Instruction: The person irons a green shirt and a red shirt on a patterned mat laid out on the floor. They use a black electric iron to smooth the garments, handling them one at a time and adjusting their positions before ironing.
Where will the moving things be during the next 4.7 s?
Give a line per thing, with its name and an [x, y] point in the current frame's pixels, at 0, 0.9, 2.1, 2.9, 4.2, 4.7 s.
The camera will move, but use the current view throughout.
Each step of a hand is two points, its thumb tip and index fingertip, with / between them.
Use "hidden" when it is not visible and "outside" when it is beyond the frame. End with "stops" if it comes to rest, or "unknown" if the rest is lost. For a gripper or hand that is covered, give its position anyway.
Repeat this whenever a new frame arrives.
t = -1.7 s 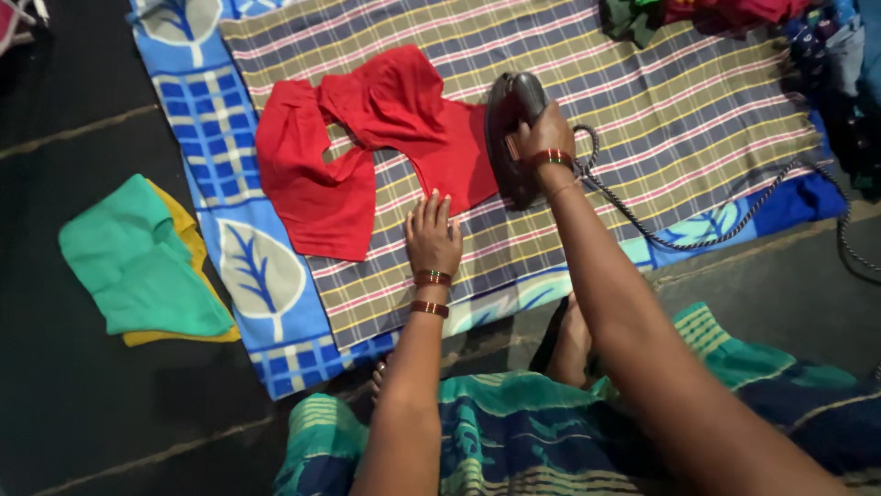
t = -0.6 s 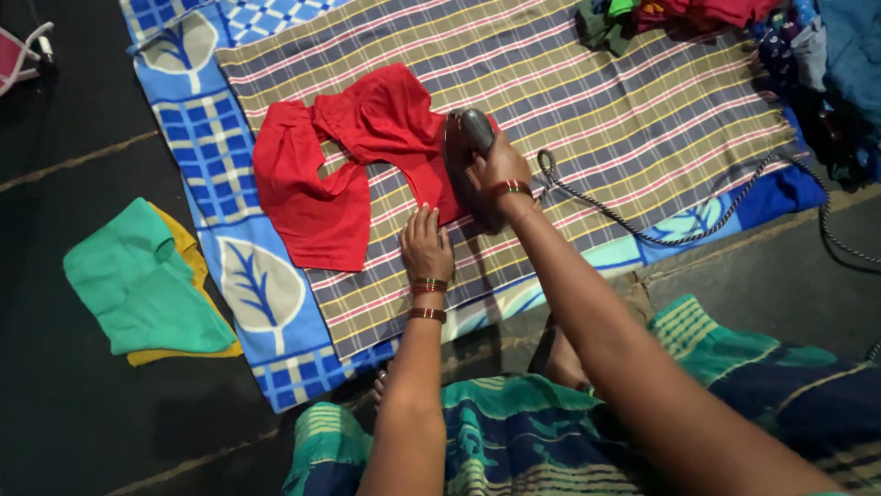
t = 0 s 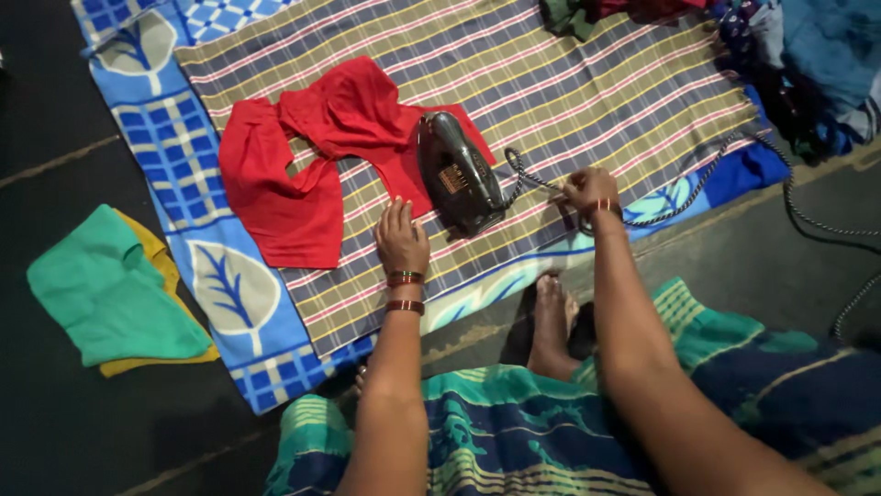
black electric iron: [458, 174] [458, 174] [503, 175] [568, 33] [575, 111] [578, 100]
right hand: [561, 181]/[572, 171] [663, 251]/[663, 246] [516, 153]/[518, 158] [570, 94]/[579, 74] [565, 149]/[597, 140] [568, 169]/[590, 167]

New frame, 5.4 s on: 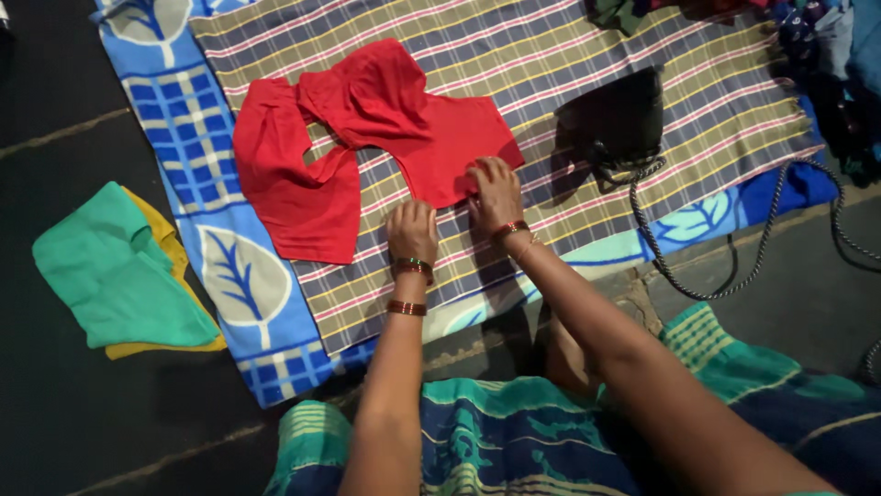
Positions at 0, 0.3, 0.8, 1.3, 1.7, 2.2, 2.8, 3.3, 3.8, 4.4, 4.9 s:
black electric iron: [614, 121] [614, 121] [614, 121] [614, 121] [614, 121] [614, 121] [616, 114] [599, 62] [491, 178] [406, 132] [427, 152]
red shirt: [366, 143] [361, 143] [380, 243] [383, 195] [375, 184] [371, 189] stops
left hand: [435, 209]/[428, 207] [418, 187]/[413, 186] [365, 268]/[369, 257] [382, 128]/[381, 120] [402, 140]/[395, 121] [414, 170]/[388, 137] [441, 183]/[411, 153] [440, 185]/[412, 154] [440, 187]/[415, 157] [401, 185]/[383, 166] [385, 192]/[375, 172]
right hand: [473, 199]/[471, 170] [494, 164]/[485, 153] [493, 228]/[484, 222] [492, 133]/[499, 121] [442, 153]/[441, 126] [526, 184]/[533, 170] [611, 149]/[649, 144] [607, 95]/[634, 70] [505, 167]/[520, 155] [419, 119]/[420, 104] [445, 140]/[451, 117]

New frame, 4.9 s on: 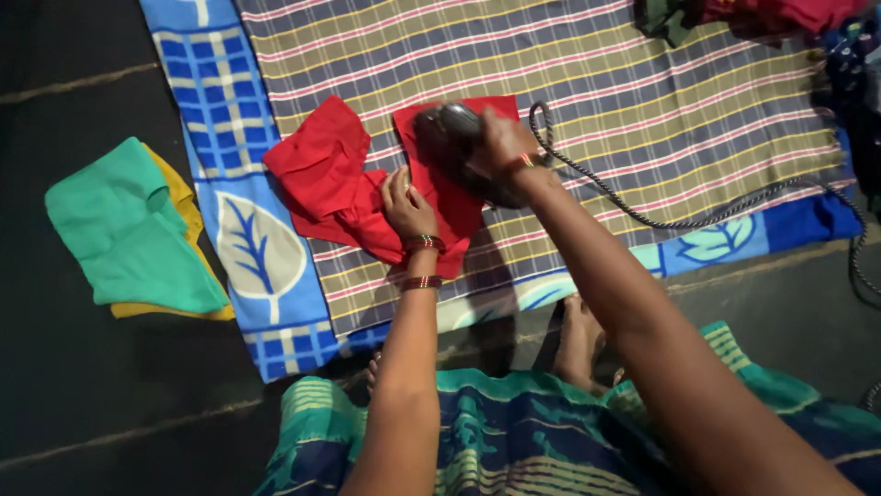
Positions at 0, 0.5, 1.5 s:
black electric iron: [465, 152] [516, 192] [510, 179]
left hand: [411, 186]/[404, 165] [430, 176]/[416, 172] [422, 164]/[418, 170]
right hand: [477, 143]/[487, 121] [525, 189]/[534, 165] [520, 170]/[534, 150]

